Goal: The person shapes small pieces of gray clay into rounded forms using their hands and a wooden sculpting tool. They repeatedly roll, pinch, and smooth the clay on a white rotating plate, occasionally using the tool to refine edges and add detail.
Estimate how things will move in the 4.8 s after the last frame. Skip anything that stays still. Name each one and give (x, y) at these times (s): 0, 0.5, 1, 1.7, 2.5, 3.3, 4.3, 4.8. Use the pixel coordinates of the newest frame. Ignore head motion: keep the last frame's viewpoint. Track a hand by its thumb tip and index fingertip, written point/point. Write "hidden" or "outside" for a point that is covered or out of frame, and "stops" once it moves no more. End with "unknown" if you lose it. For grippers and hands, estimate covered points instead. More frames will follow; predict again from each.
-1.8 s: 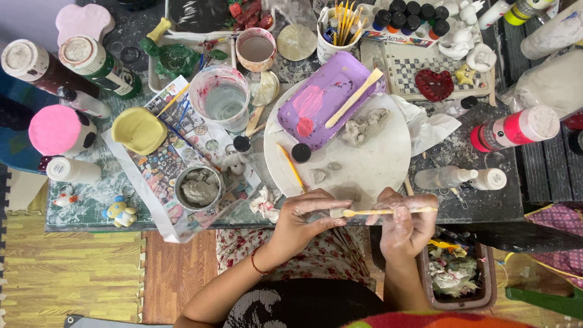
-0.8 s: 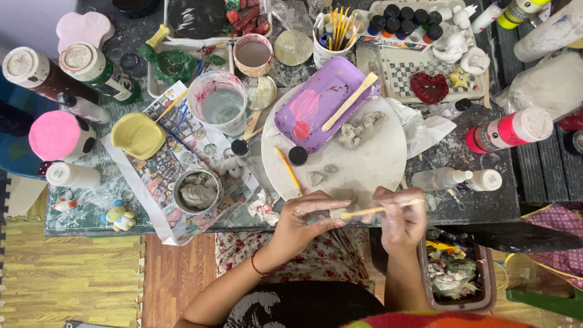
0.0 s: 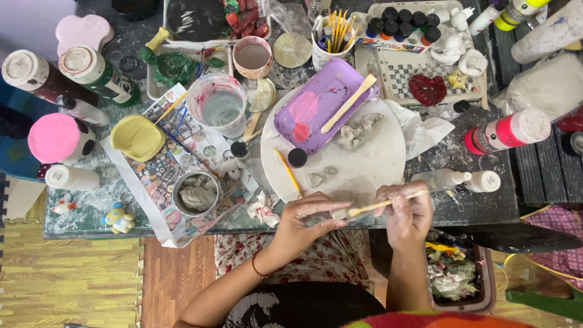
wooden sculpting tool: (386, 203) (375, 199) (376, 207) (369, 170) stops
clear spray bottle: (440, 179) (440, 179) (440, 179) (440, 179) (433, 220) (404, 233) (451, 198) (452, 196)
small gray clay piece: (340, 214) (338, 213) (338, 213) (337, 201) (341, 200) (340, 200) (330, 199) (326, 195)
left hand: (342, 227)/(347, 203) (341, 226)/(346, 203) (336, 227)/(345, 202) (333, 210)/(341, 193) (339, 210)/(345, 194) (336, 209)/(344, 193) (329, 209)/(333, 190) (326, 207)/(328, 190)
right hand: (397, 193)/(394, 194) (385, 188)/(383, 189) (386, 193)/(381, 194) (406, 185)/(422, 176) (421, 224)/(474, 185) (385, 227)/(406, 219) (435, 187)/(483, 185) (371, 214)/(400, 185)

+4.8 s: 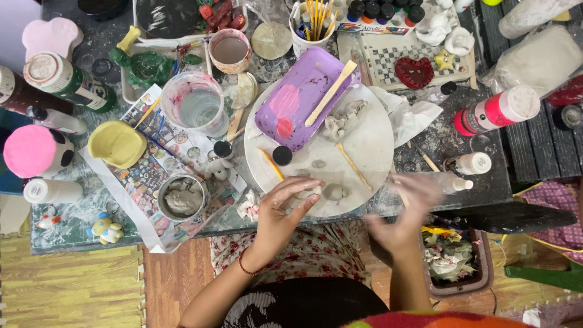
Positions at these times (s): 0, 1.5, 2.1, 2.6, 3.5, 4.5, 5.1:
wooden sculpting tool: (353, 166) (353, 166) (353, 166) (353, 166) (375, 211) (369, 201) (369, 200)
rounded gray clay ball: (334, 191) (362, 190) (340, 213) (313, 193) (333, 208) stops
left hand: (317, 201)/(318, 184) (322, 205)/(326, 189) (340, 232)/(337, 192) (314, 209)/(315, 181) (333, 226)/(337, 191) (333, 229)/(336, 196) (333, 229)/(336, 196)
right hand: (363, 206)/(390, 175) (357, 202)/(366, 179) (340, 229)/(340, 199) (356, 180)/(375, 164) (399, 208)/(391, 203) (391, 192)/(380, 192) (392, 187)/(383, 190)

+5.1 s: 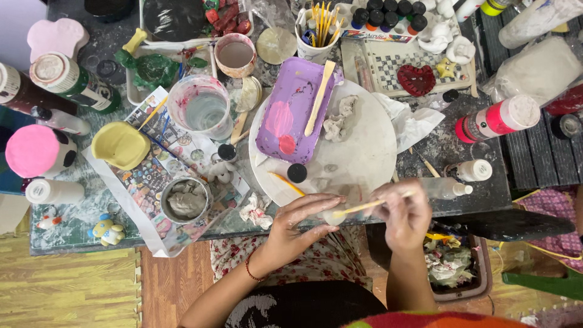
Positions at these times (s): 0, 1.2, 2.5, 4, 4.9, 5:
wooden sculpting tool: (372, 204) (367, 162) stops
rounded gray clay ball: (333, 215) (408, 198) (378, 198) (355, 213) (352, 210) (351, 209)
left hand: (334, 233)/(339, 200) (351, 223)/(351, 190) (331, 206)/(341, 186) (345, 218)/(347, 198) (339, 220)/(340, 197) (345, 231)/(340, 192)
right hand: (394, 192)/(385, 195) (407, 209)/(414, 189) (376, 205)/(390, 192) (352, 222)/(364, 201) (349, 216)/(360, 198) (353, 214)/(359, 196)

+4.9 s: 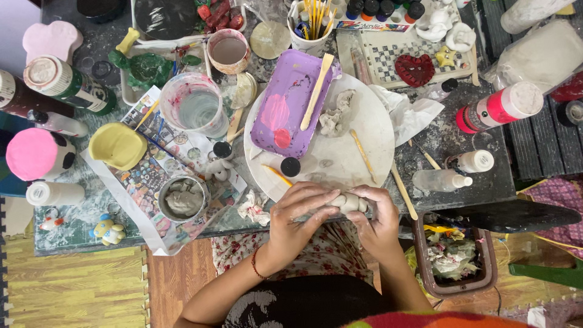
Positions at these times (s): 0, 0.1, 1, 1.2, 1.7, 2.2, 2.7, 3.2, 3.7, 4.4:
rounded gray clay ball: (350, 203) (349, 202) (354, 207) (354, 207) (349, 210) (347, 214) (346, 217) (350, 212) (354, 209) (345, 210)
small gray clay piece: (363, 205) (363, 203) (363, 205) (364, 205) (361, 209) (358, 217) (358, 222) (362, 211) (364, 207) (356, 210)
small gray clay piece: (338, 200) (338, 201) (342, 212) (342, 212) (338, 213) (336, 212) (337, 214) (339, 216) (344, 217) (332, 209)
left hand: (336, 214)/(336, 191) (343, 224)/(336, 185) (343, 218)/(346, 199) (345, 219)/(347, 198) (345, 225)/(341, 209) (339, 223)/(337, 212) (337, 224)/(336, 215) (341, 226)/(340, 205) (344, 223)/(343, 207) (336, 217)/(338, 202)
right hand: (347, 210)/(358, 191) (352, 208)/(358, 189) (351, 211)/(354, 195) (358, 212)/(355, 194) (348, 223)/(354, 196) (342, 225)/(354, 203) (333, 225)/(354, 207) (354, 224)/(353, 198) (360, 219)/(354, 199) (345, 219)/(349, 197)

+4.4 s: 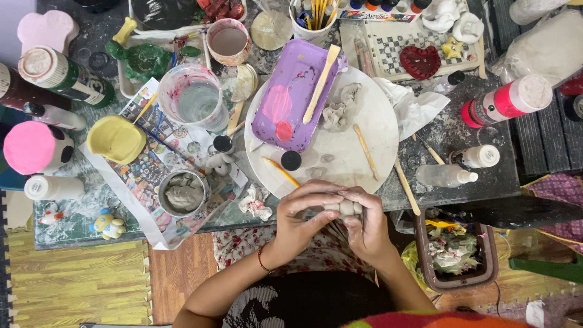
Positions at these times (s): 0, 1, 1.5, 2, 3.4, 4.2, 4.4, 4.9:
wooden sculpting tool: (365, 151) (365, 151) (365, 151) (365, 151) (365, 151) (389, 193) (395, 199) (401, 195)
rounded gray clay ball: (346, 208) (347, 204) (345, 214) (344, 219) (307, 191) (310, 189) (324, 185) (356, 176)
small gray clay piece: (357, 208) (362, 203) (360, 214) (358, 218) (321, 193) (346, 183) (352, 180) (367, 174)
small gray clay piece: (332, 207) (334, 201) (331, 211) (330, 217) (294, 193) (300, 193) (315, 190) (348, 183)
left hand: (337, 216)/(339, 200) (335, 215)/(340, 184) (330, 226)/(336, 201) (330, 231)/(334, 207) (309, 206)/(305, 173) (320, 207)/(321, 171) (325, 199)/(341, 179) (343, 179)/(363, 167)
right hand: (346, 217)/(350, 194) (353, 218)/(355, 189) (346, 224)/(359, 202) (345, 228)/(357, 207) (360, 164)/(383, 151) (393, 200)/(395, 196) (410, 201)/(406, 198) (395, 196)/(402, 192)

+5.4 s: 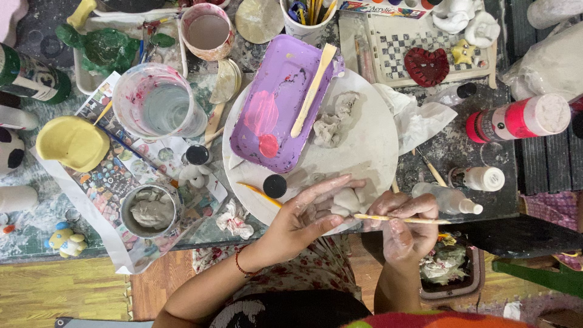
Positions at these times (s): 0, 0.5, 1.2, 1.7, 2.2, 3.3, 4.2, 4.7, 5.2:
wooden sculpting tool: (401, 220) (406, 220) (410, 228) (409, 228) (405, 237) (408, 243) stops
rounded gray clay ball: (347, 200) (351, 205) (353, 208) (353, 208) (355, 209) stops
small gray clay piece: (340, 210) (344, 217) (345, 219) stops
left hand: (339, 222)/(350, 179) (344, 231)/(357, 190) (341, 230)/(357, 191) (345, 234)/(361, 194) (348, 235)/(363, 193) (349, 235)/(363, 194) (353, 237)/(366, 198) stops
right hand: (394, 221)/(401, 211) (393, 218)/(405, 211) (393, 227)/(408, 223) (390, 225)/(405, 221) (383, 245)/(395, 232) (387, 238)/(403, 233) (382, 232)/(397, 229) (378, 236)/(392, 231) (379, 233)/(391, 230)

